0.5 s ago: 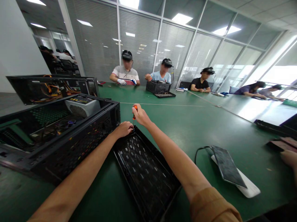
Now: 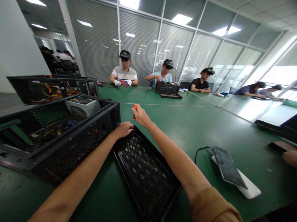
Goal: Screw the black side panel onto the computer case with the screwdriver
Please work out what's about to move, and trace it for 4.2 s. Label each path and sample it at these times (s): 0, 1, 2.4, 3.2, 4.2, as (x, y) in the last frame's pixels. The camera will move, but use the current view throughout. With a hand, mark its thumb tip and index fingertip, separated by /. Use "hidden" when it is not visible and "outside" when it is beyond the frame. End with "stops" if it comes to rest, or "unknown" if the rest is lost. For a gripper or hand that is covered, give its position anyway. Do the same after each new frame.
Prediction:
orange and black screwdriver: (135, 115) (134, 114) (169, 195) (169, 217) (153, 120)
open black computer case: (64, 133) (64, 133) (64, 133) (74, 138) (125, 100)
black vented case panel: (146, 172) (146, 172) (146, 172) (146, 172) (154, 107)
right hand: (133, 109)/(132, 107) (131, 108)/(133, 109) (140, 207)/(151, 191) (149, 214)/(154, 214) (144, 119)/(148, 117)

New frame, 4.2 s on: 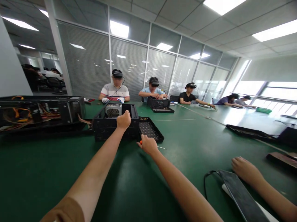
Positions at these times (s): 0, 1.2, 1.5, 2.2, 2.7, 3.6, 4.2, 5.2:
orange and black screwdriver: (149, 144) (138, 186) outside outside (129, 221) stops
open black computer case: (116, 122) (92, 115) stops
black vented case panel: (149, 129) (134, 119) stops
left hand: (130, 114)/(128, 114) (115, 204)/(117, 204) outside outside outside outside outside outside
right hand: (138, 144)/(143, 140) (124, 190)/(126, 187) outside outside outside outside outside outside

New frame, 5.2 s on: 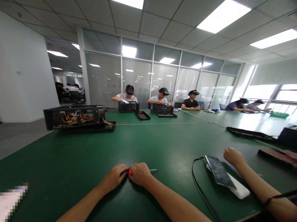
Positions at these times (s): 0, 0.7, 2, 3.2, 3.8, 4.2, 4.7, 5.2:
orange and black screwdriver: (141, 171) (145, 154) (132, 159) (129, 163) (131, 159) (133, 157) (132, 161) (135, 159)
left hand: (127, 172)/(130, 173) (122, 163)/(121, 161) (119, 160)/(118, 158) (118, 158)/(118, 156) (117, 159)/(115, 151) (115, 157)/(112, 152) (117, 158)/(117, 155) (119, 163)/(120, 160)
right hand: (130, 173)/(132, 172) (149, 146)/(145, 151) (137, 161)/(134, 160) (132, 169)/(130, 164) (135, 166)/(132, 160) (136, 163)/(133, 158) (136, 166)/(132, 162) (140, 162)/(136, 159)

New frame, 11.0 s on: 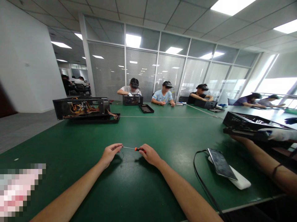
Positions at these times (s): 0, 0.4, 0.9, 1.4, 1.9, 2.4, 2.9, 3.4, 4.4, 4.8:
right hand: (140, 152)/(139, 151) (139, 151)/(138, 150) (138, 152)/(137, 150) (138, 152)/(137, 150) (138, 152)/(137, 150) (138, 152)/(137, 150) (137, 152)/(135, 154) (134, 157)/(133, 153) stops

